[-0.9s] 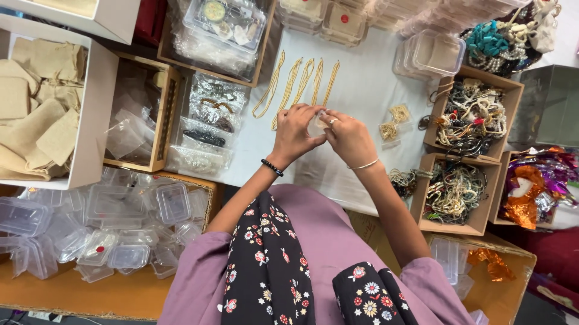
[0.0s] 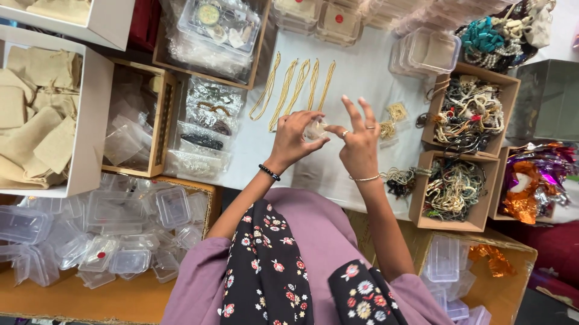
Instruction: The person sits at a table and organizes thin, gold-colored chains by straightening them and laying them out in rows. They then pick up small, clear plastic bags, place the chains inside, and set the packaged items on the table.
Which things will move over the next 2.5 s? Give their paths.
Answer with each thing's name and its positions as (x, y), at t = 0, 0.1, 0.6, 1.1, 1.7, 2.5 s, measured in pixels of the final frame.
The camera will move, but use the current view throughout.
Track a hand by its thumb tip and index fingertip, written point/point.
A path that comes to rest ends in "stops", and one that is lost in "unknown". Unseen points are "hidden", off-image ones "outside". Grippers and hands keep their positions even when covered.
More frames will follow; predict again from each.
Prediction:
small clear plastic bag with gold chain: (316, 130) (318, 135) (322, 138) (323, 140) (367, 124) (367, 124)
thin gold chain strands: (320, 86) (320, 86) (320, 86) (320, 86) (317, 94) (310, 114)
left hand: (327, 140)/(323, 115) (330, 146)/(328, 121) (333, 148)/(332, 124) (326, 140)/(324, 131) (290, 144)/(294, 150) (293, 140)/(295, 131)
right hand: (343, 137)/(323, 128) (345, 137)/(326, 129) (337, 145)/(326, 139) (332, 142)/(333, 136) (305, 139)/(307, 133) (313, 106)/(314, 106)

